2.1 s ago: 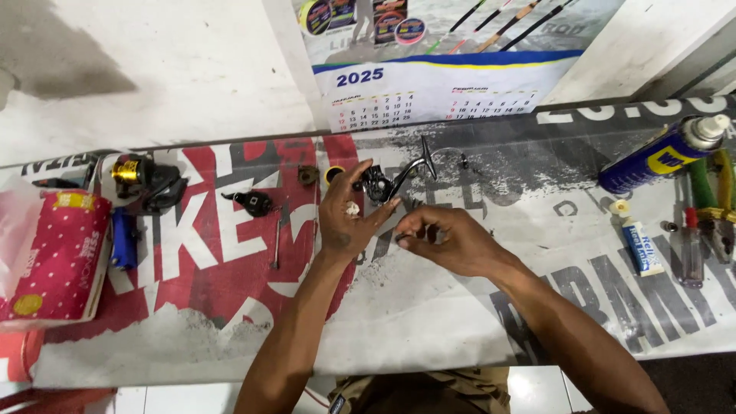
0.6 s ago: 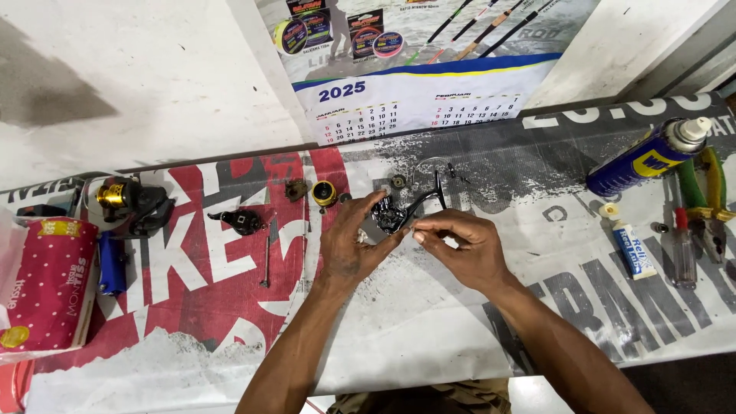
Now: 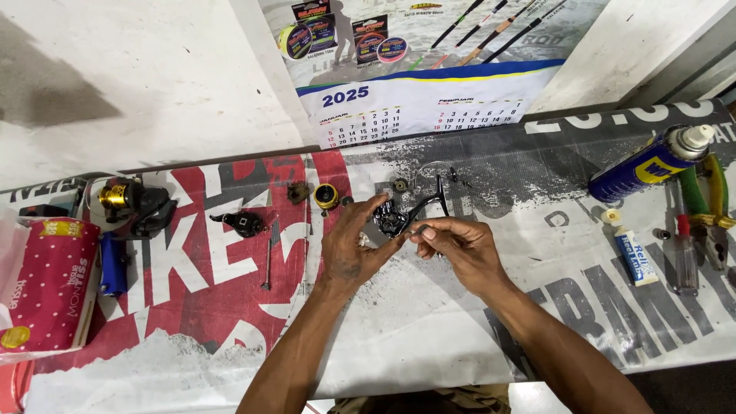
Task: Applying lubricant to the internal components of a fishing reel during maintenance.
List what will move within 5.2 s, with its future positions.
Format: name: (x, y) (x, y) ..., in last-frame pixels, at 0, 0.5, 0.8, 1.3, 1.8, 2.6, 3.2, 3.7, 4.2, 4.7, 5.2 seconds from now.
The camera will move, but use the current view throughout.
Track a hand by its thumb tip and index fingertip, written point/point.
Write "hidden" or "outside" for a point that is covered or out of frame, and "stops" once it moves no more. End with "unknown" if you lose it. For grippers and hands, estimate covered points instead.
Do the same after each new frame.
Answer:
small round metal bearing: (415, 232) (420, 233) (412, 233) (401, 238) (398, 237) (400, 237) (402, 238) (403, 238) (417, 233) (401, 234) (401, 235)
left hand: (402, 232)/(384, 197) (403, 232)/(385, 197) (405, 232)/(386, 196) (406, 241)/(399, 205) (403, 241)/(405, 209) (407, 240)/(406, 212) (408, 245)/(405, 213) (410, 243)/(407, 212) (404, 238)/(389, 202) (407, 240)/(396, 206) (409, 241)/(405, 210)
right hand: (424, 232)/(415, 224) (426, 232)/(420, 227) (419, 239)/(415, 227) (408, 243)/(399, 236) (403, 243)/(394, 239) (407, 240)/(403, 239) (411, 242)/(405, 238) (408, 241)/(406, 239) (425, 231)/(426, 229) (412, 238)/(405, 237) (412, 237)/(406, 234)

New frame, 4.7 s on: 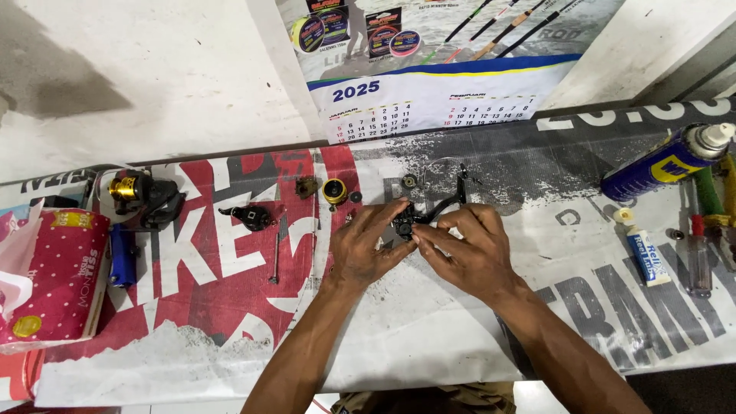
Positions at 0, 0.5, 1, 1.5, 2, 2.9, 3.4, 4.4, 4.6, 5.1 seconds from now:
black fishing reel body: (411, 220) (414, 221) (399, 214) (406, 220) (398, 209) (413, 217) stops
small round metal bearing: (412, 230) (412, 231) (437, 253) (429, 273) stops
blue and white grease tube: (647, 255) (647, 255) (647, 255) (647, 255) (647, 255) (643, 250) (544, 266) (489, 274) stops
small crumpled tissue wad: hidden hidden (364, 236) (368, 244) (363, 235) (377, 242) stops
left hand: (418, 235)/(408, 201) (420, 237)/(417, 205) (410, 229)/(385, 193) (417, 228)/(389, 198) (409, 226)/(376, 191) (422, 235)/(395, 201) stops
right hand: (423, 234)/(417, 233) (423, 232)/(418, 229) (447, 255)/(444, 250) (441, 264)/(434, 262) (505, 250)/(502, 235) (631, 248)/(645, 227) (527, 264)/(530, 238) (468, 270)/(470, 249) (468, 273)/(468, 252) (468, 273)/(470, 257)

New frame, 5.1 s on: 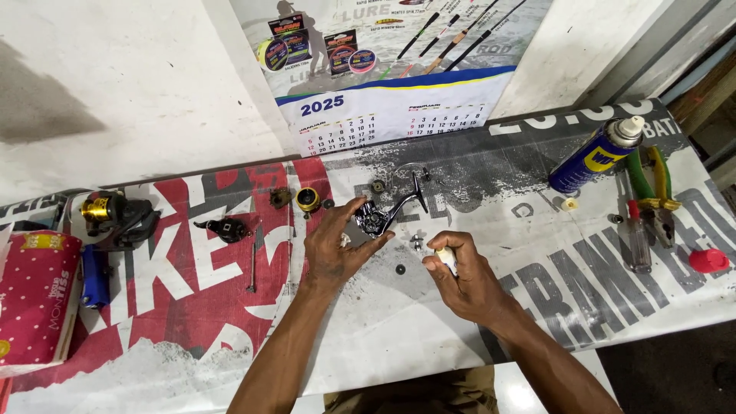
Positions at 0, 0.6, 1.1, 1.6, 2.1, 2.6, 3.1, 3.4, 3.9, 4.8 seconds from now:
blue and white grease tube: (449, 260) (493, 243) (590, 232) (587, 242) stops
right hand: (433, 263)/(433, 248) (469, 243)/(499, 225) (569, 219)/(610, 204) (410, 288)/(404, 244) (391, 272)/(380, 231) (398, 265)/(378, 229) (401, 263)/(377, 236) (407, 259)/(386, 238) (456, 228)/(447, 203) (400, 261)/(394, 261)

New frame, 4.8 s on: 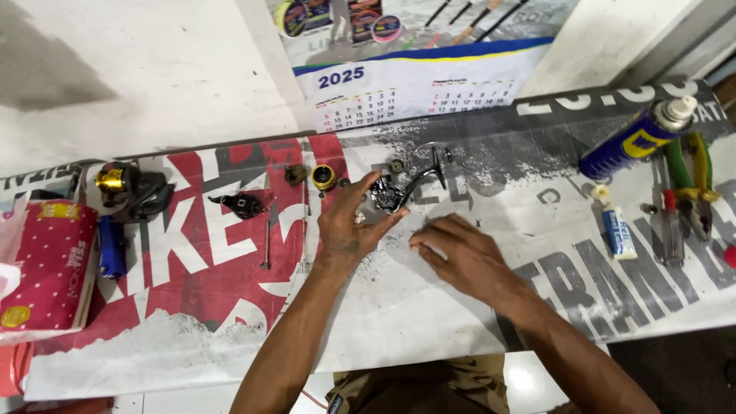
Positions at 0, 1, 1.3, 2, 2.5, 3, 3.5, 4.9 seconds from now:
black fishing reel body: (393, 193) (386, 193) (386, 192) (389, 197) (392, 195) (398, 207) (403, 211) (404, 213)
small round metal bearing: (413, 245) (385, 203) (383, 202) (387, 204) (396, 206) (486, 218) (502, 240) (495, 237)
small crumpled tissue wad: (359, 216) hidden hidden hidden hidden hidden hidden (453, 249)
left hand: (404, 210)/(377, 175) (400, 210)/(383, 178) (398, 211)/(383, 176) (392, 211)/(383, 179) (392, 208)/(383, 177) (400, 235)/(387, 190) (409, 236)/(398, 198) (494, 236)/(498, 223)
right hand: (419, 245)/(413, 245) (388, 204)/(385, 201) (390, 207)/(388, 205) (392, 207)/(388, 200) (397, 210)/(399, 207) (494, 219)/(497, 219) (508, 242)/(515, 242) (567, 258)/(569, 244)

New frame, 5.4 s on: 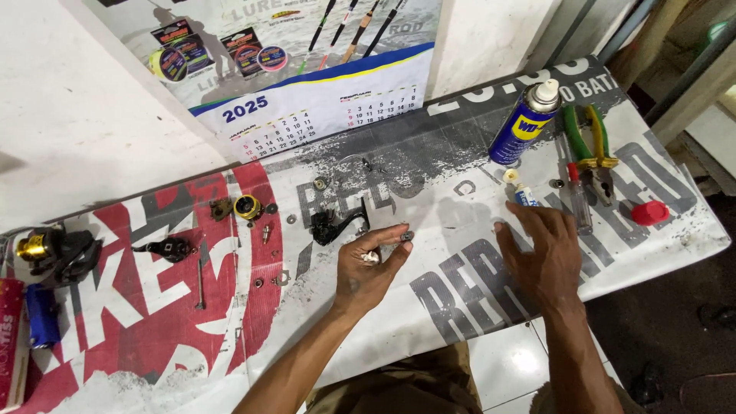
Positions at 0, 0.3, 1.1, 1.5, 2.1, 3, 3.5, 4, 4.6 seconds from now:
small round metal bearing: (407, 236) (408, 234) (393, 234) (389, 232) (393, 237) (382, 229) (377, 227) (368, 234) (356, 242)
blue and white grease tube: (527, 201) (528, 207) (414, 244) (407, 242) (405, 247) (530, 208) (531, 218) stops
small crumpled tissue wad: (370, 256) (372, 254) (358, 259) (352, 259) (356, 258) (342, 250) (340, 253) (333, 262) (324, 270)
left hand: (412, 246)/(407, 225) (411, 244)/(408, 225) (392, 247)/(390, 223) (390, 245)/(387, 222) (393, 244)/(392, 227) (377, 240)/(377, 222) (375, 234)/(372, 215) (369, 246)/(365, 223) (355, 254)/(354, 227)
right hand: (502, 225)/(509, 204) (512, 207)/(532, 181) (401, 254)/(403, 219) (395, 252)/(393, 216) (386, 276)/(400, 202) (520, 210)/(523, 187) (404, 262)/(382, 241) (391, 258)/(364, 247) (367, 247)/(353, 243)

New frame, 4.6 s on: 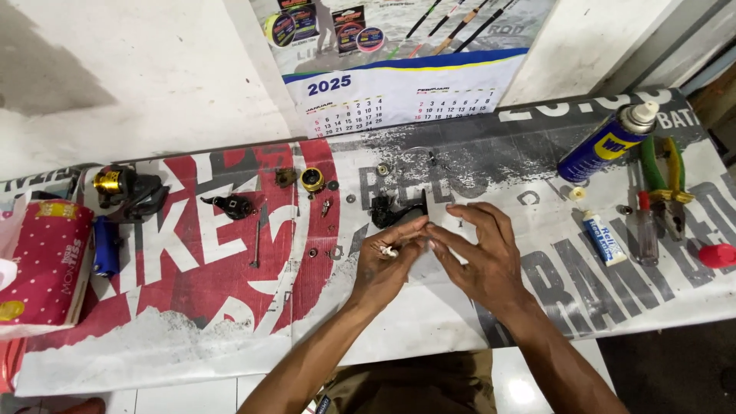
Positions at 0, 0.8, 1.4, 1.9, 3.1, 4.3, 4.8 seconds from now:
black fishing reel body: (389, 212) (385, 212) (395, 200) (403, 204) (384, 195) (373, 193) (377, 196)
small round metal bearing: (427, 229) (452, 189) (404, 212) (399, 213) (376, 204) (366, 199) (372, 202)
small crumpled tissue wad: (389, 251) hidden hidden hidden (347, 223) (336, 217) (340, 220)
left hand: (422, 241)/(425, 214) (385, 232)/(384, 190) (400, 216)/(389, 181) (408, 219)/(401, 190) (389, 212)/(366, 179) (381, 209)/(354, 170) (384, 211)/(357, 176)
right hand: (438, 235)/(427, 229) (451, 192)/(449, 187) (408, 214)/(406, 208) (403, 214)/(404, 207) (423, 219)/(438, 190) (395, 215)/(391, 194) (496, 216)/(483, 199)

